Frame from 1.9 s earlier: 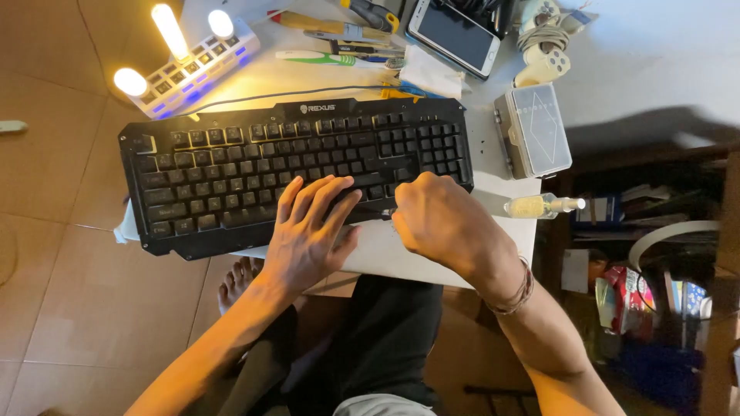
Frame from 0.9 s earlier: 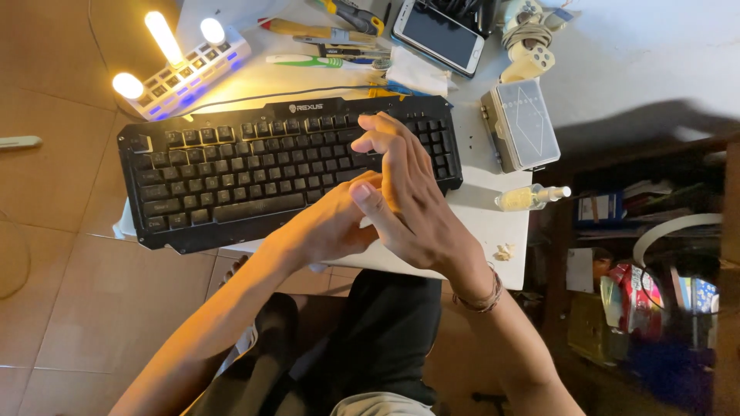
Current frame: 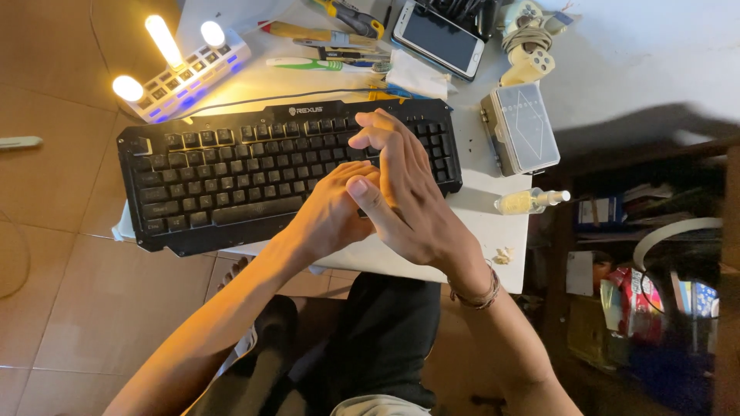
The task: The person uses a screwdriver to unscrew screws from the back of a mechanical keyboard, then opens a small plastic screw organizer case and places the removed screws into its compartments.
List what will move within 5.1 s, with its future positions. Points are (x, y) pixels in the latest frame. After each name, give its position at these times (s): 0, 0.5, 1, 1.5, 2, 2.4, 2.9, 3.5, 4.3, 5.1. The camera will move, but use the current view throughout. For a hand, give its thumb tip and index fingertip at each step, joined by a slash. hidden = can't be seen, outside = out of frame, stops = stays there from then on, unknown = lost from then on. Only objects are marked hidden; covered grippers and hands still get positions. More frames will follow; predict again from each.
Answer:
gray precision screwdriver: hidden hidden hidden hidden hidden (401, 213) (442, 224) (478, 242) (517, 230) (386, 235)
tiny black screw: hidden hidden hidden hidden hidden hidden (389, 207) (442, 206) (487, 160) hidden
left hand: (375, 221)/(383, 197) (381, 228)/(399, 188) (379, 225)/(385, 198) (395, 220)/(390, 197) (377, 216)/(383, 195) (377, 237)/(367, 197) (370, 217)/(362, 198) (438, 207)/(449, 195) (478, 167)/(478, 171) (321, 236)/(321, 237)
right hand: (356, 183)/(360, 152) (361, 186)/(363, 152) (363, 179)/(365, 153) (364, 177)/(363, 146) (356, 183)/(354, 171) (401, 202)/(407, 227) (433, 234)/(436, 220) (469, 248)/(481, 241) (510, 239)/(517, 232) (380, 242)/(402, 226)

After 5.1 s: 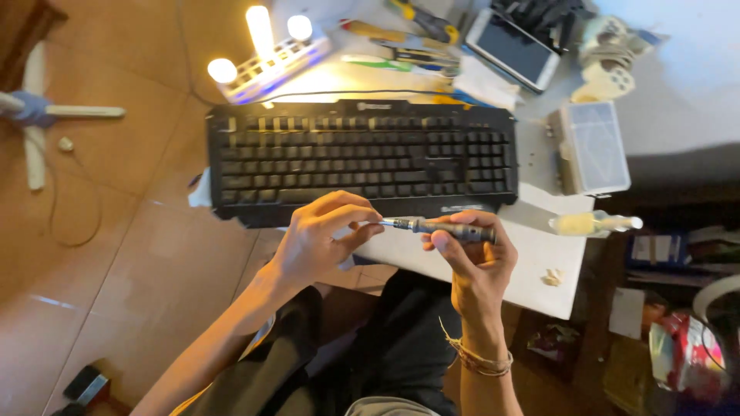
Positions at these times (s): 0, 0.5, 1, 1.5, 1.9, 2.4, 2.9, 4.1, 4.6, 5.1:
gray precision screwdriver: (439, 229) (355, 204) (384, 204) (371, 212) (359, 212) (333, 220) hidden (332, 224) (346, 223) (339, 226)
left hand: (378, 221)/(378, 221) (261, 239)/(251, 249) (297, 240)/(295, 273) (325, 226)/(331, 274) (324, 226)/(338, 264) (319, 229)/(333, 270) (315, 232)/(330, 264) (326, 240)/(330, 262) (326, 250)/(336, 231) (321, 233)/(324, 268)
right hand: (433, 235)/(456, 223) (354, 208)/(397, 175) (392, 206)/(428, 188) (367, 217)/(402, 204) (355, 212)/(364, 212) (336, 211)/(354, 224) (346, 208)/(352, 223) (343, 219)/(331, 215) (334, 240)/(326, 189) (369, 226)/(318, 199)

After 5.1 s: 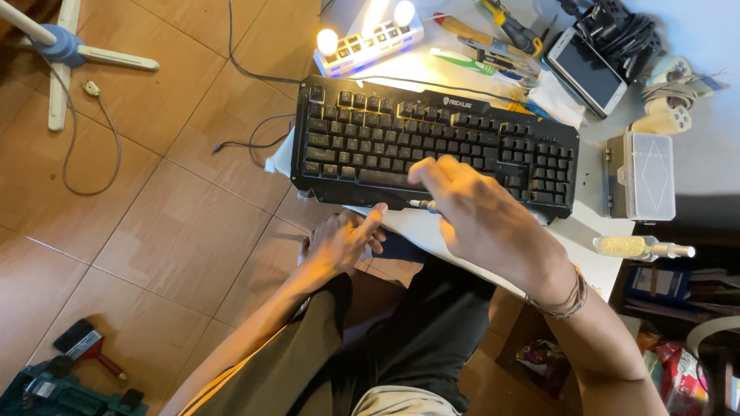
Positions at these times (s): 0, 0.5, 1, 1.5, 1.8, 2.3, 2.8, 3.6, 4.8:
gray precision screwdriver: (431, 206) (432, 207) (434, 210) (441, 211) (456, 217) (477, 226) (546, 264) (623, 268) (468, 222)
tiny black screw: hidden hidden hidden hidden (418, 202) (423, 202) (521, 225) (618, 194) hidden
left hand: (384, 213)/(374, 248) (382, 211)/(375, 248) (380, 228)/(392, 216) (379, 217)/(380, 240) (384, 213)/(384, 246) (412, 236)/(420, 236) (515, 228)/(521, 225) (611, 201)/(602, 209) (402, 194)/(409, 186)
right hand: (459, 212)/(418, 176) (429, 207)/(431, 181) (445, 215)/(425, 178) (457, 220)/(440, 190) (462, 235)/(452, 205) (480, 238)/(473, 214) (538, 281)/(538, 260) (622, 270)/(616, 264) (466, 231)/(472, 215)

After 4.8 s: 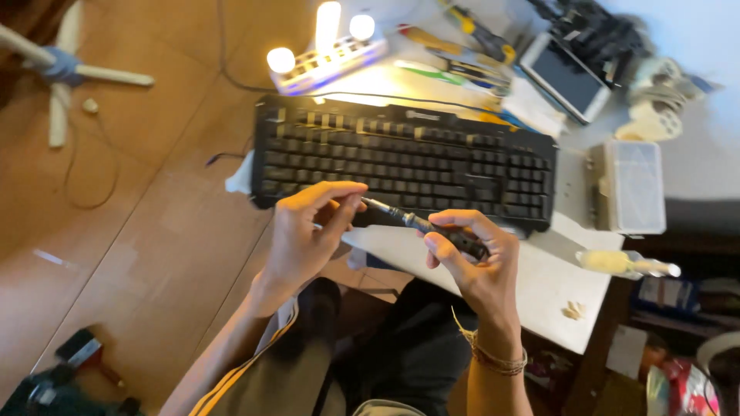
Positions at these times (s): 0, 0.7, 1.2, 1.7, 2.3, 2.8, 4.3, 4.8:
gray precision screwdriver: (428, 228) (364, 223) (333, 221) (276, 226) hidden hidden (289, 230) (317, 224)
left hand: (360, 200)/(366, 192) (305, 227)/(306, 237) (302, 225)/(305, 223) (301, 226)/(305, 224) (302, 228)/(302, 228) (298, 229)/(300, 225) (300, 231)/(292, 232) (302, 232)/(282, 201)
right hand: (426, 237)/(432, 220) (356, 223)/(360, 217) (325, 220)/(326, 216) (277, 224)/(299, 234) (285, 235)/(292, 235) (287, 228)/(285, 216) (312, 238)/(279, 215) (335, 239)/(320, 210)

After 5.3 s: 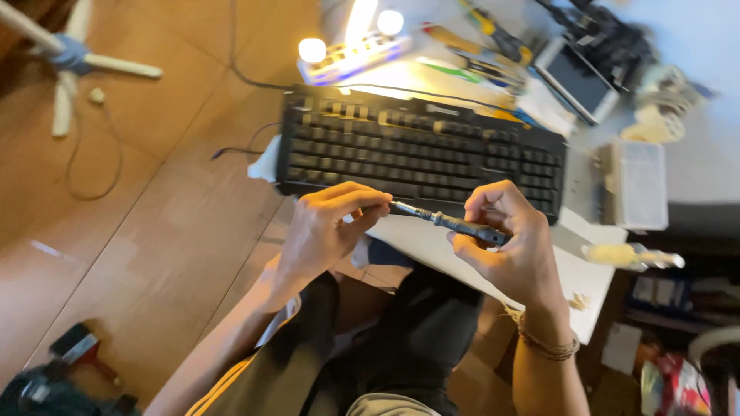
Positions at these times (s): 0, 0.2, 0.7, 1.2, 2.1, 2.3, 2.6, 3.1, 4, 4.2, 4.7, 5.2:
black mechanical keyboard: (422, 156) (422, 156) (422, 156) (422, 156) (416, 176) (410, 176) (414, 175) (414, 175) (414, 175) (414, 175) (400, 179) (390, 192)
gray precision screwdriver: (453, 224) (521, 239) (592, 279) (588, 276) (595, 260) (587, 264) (585, 264) (585, 265) (579, 266) (579, 266) (589, 253) (598, 234)
tiny black screw: (390, 202) (476, 198) hidden hidden hidden hidden hidden hidden hidden hidden hidden hidden
left hand: (386, 205)/(391, 202) (464, 194)/(474, 197) (577, 201)/(569, 201) (555, 192)/(560, 201) (548, 179)/(557, 171) (542, 180)/(543, 184) (537, 189)/(533, 178) (537, 185)/(540, 190) (574, 182)/(573, 180) (554, 167)/(568, 148) (518, 195)/(545, 163) (486, 207)/(491, 163)
right hand: (458, 236)/(470, 213) (517, 247)/(542, 241) (604, 291)/(602, 281) (605, 293)/(601, 283) (602, 276)/(600, 259) (593, 279)/(591, 263) (597, 281)/(589, 268) (595, 282)/(590, 269) (590, 282)/(586, 269) (587, 281)/(583, 271) (591, 270)/(594, 267) (588, 226)/(598, 230)

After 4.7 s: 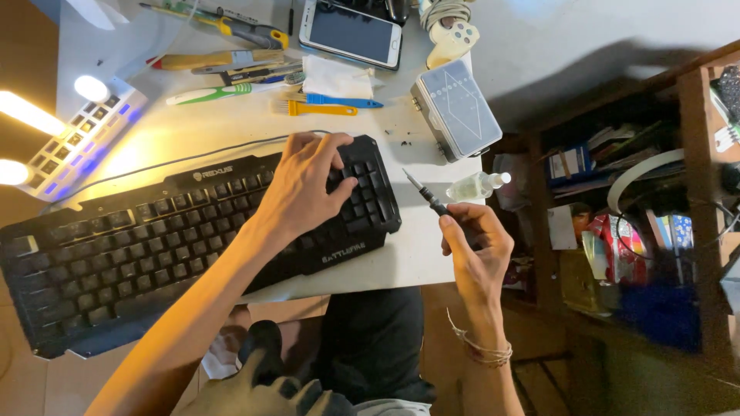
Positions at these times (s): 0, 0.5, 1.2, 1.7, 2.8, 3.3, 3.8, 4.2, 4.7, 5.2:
black mechanical keyboard: (214, 240) (217, 255) (219, 253) (216, 248) stops
gray precision screwdriver: (435, 203) (420, 191) (385, 177) (379, 208) (329, 229) (336, 216) (343, 224) (353, 228) stops
left hand: (349, 181)/(350, 141) (319, 215)/(298, 171) (301, 238)/(255, 174) (307, 274)/(250, 182) (307, 277)/(248, 185) stops
right hand: (443, 219)/(446, 213) (407, 189)/(419, 186) (392, 174)/(430, 154) (381, 209)/(411, 189) (334, 244)/(332, 226) (320, 217)/(328, 185) (342, 205)/(357, 179) (345, 224)/(346, 184) (354, 239)/(364, 228) (337, 253)/(356, 220)

